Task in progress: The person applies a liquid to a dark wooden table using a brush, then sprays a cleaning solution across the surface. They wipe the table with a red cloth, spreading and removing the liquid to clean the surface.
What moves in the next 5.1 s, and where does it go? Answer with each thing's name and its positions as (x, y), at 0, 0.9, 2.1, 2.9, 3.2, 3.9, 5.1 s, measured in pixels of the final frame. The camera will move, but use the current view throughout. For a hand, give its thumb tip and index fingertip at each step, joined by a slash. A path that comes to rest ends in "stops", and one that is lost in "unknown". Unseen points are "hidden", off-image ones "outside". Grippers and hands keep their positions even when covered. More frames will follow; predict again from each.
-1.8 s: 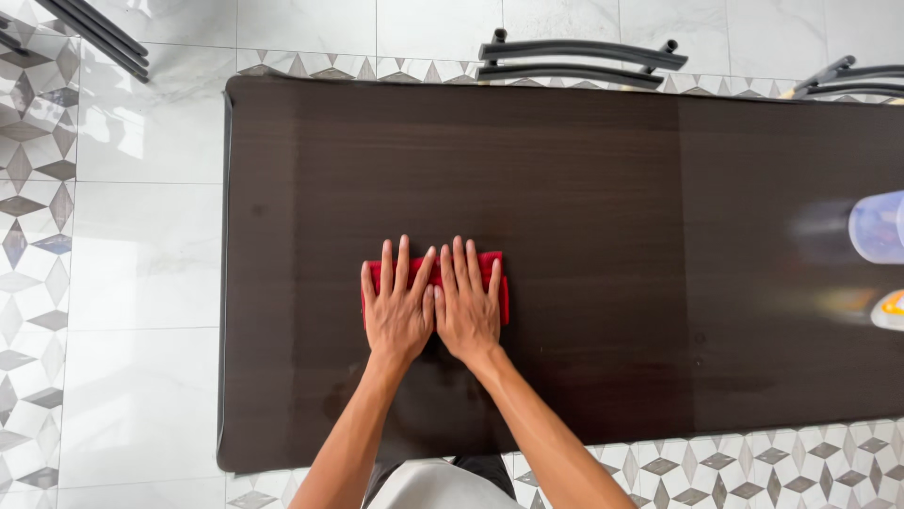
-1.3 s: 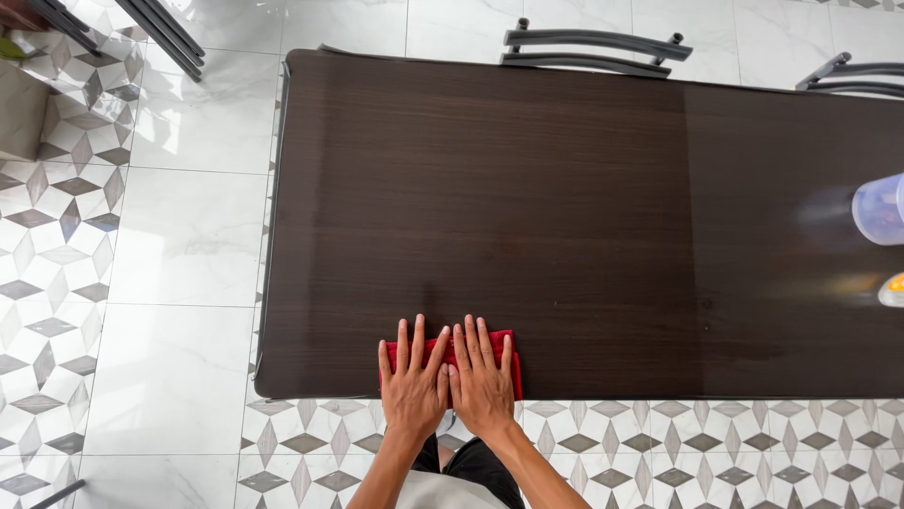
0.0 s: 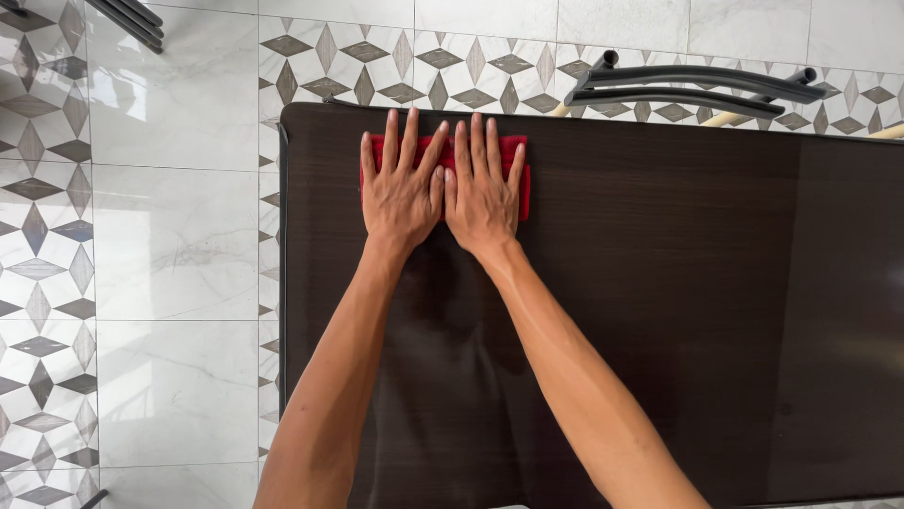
red cloth: (446, 177) (419, 438) (416, 156) (382, 371) (376, 434) (359, 452) (620, 454)
left hand: (442, 169)/(443, 123) (412, 438)/(412, 394) (409, 140)/(414, 95) (374, 369)/(375, 325) (367, 435)/(366, 390) (350, 450)/(350, 405) (621, 457)/(621, 414)
right hand: (448, 173)/(462, 126) (420, 433)/(434, 389) (420, 146)/(434, 101) (383, 366)/(397, 320) (377, 428)/(388, 382) (357, 447)/(367, 397) (623, 457)/(631, 413)

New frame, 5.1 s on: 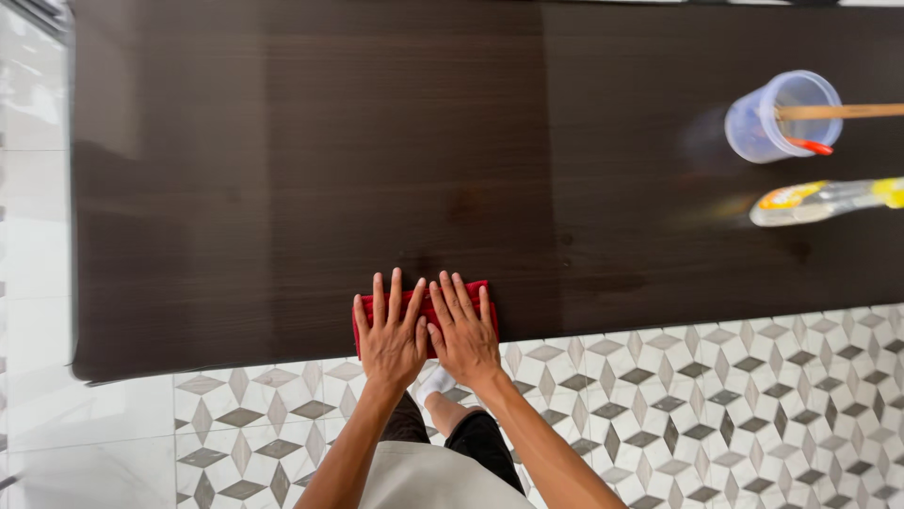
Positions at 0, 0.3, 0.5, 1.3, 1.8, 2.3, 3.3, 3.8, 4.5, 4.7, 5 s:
red cloth: (425, 320) (481, 320) (484, 306) (475, 146) (470, 86) (475, 176) (463, 222) (440, 86) (424, 162) (413, 233) (412, 314)
left hand: (423, 320)/(420, 282) (478, 314)/(477, 277) (482, 304)/(480, 267) (474, 136)/(473, 103) (470, 77)/(469, 46) (473, 171)/(470, 136) (462, 210)/(458, 175) (437, 72)/(436, 38) (422, 156)/(416, 118) (409, 231)/(403, 194) (407, 313)/(400, 275)
right hand: (432, 324)/(436, 284) (485, 322)/(491, 281) (489, 308)/(494, 269) (481, 146)/(488, 107) (477, 86)/(483, 48) (479, 178)/(485, 139) (467, 221)/(474, 180) (445, 85)/(452, 45) (429, 163)/(437, 122) (418, 237)/(427, 194) (418, 317)/(424, 277)

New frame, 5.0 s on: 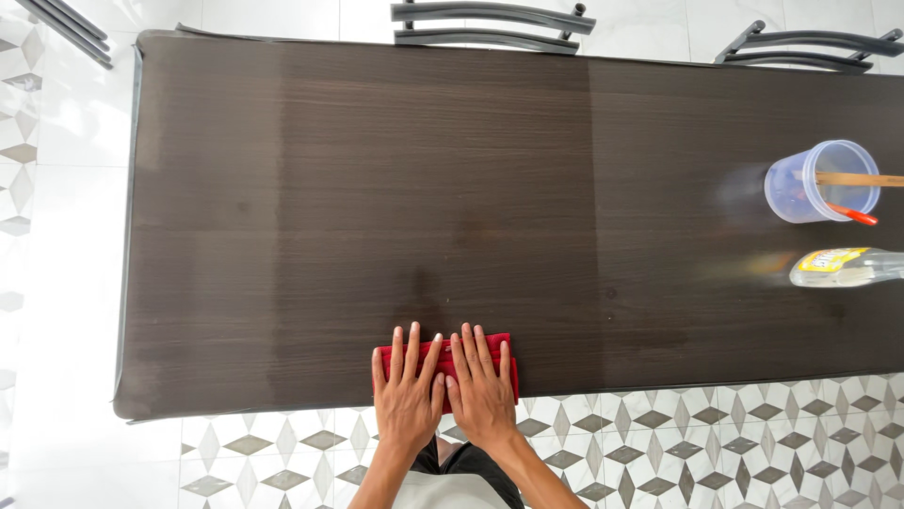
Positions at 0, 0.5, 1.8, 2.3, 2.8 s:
red cloth: (445, 373) (426, 268) (380, 293) (363, 377) (350, 225)
left hand: (441, 372)/(435, 333) (423, 258)/(418, 221) (374, 291)/(369, 254) (357, 373)/(352, 333) (341, 212)/(337, 174)
right hand: (450, 376)/(458, 335) (432, 267)/(440, 227) (384, 296)/(394, 254) (369, 375)/(378, 333) (354, 222)/(365, 182)

